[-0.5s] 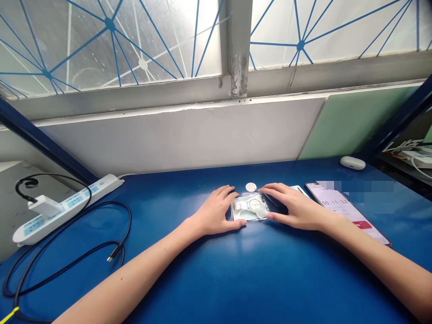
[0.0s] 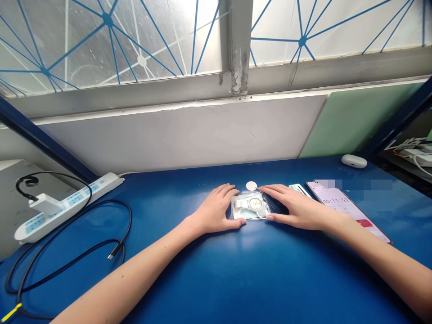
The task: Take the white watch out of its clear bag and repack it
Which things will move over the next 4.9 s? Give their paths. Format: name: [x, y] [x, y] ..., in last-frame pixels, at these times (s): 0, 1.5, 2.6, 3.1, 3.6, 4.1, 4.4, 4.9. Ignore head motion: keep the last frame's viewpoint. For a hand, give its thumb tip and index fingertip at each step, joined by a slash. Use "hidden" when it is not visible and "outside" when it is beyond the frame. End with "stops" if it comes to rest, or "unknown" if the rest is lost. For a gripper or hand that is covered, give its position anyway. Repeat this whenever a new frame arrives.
clear bag with white watch: [250, 207] [250, 207] [254, 199] [252, 202] stops
left hand: [244, 225]/[240, 194] [246, 226]/[237, 197] [241, 209]/[237, 182] [244, 217]/[240, 191] [248, 219]/[238, 193] [243, 220]/[240, 197] stops
right hand: [270, 219]/[259, 190] [271, 219]/[259, 190] [271, 194]/[270, 201] [268, 205]/[262, 188] [272, 220]/[260, 189] stops

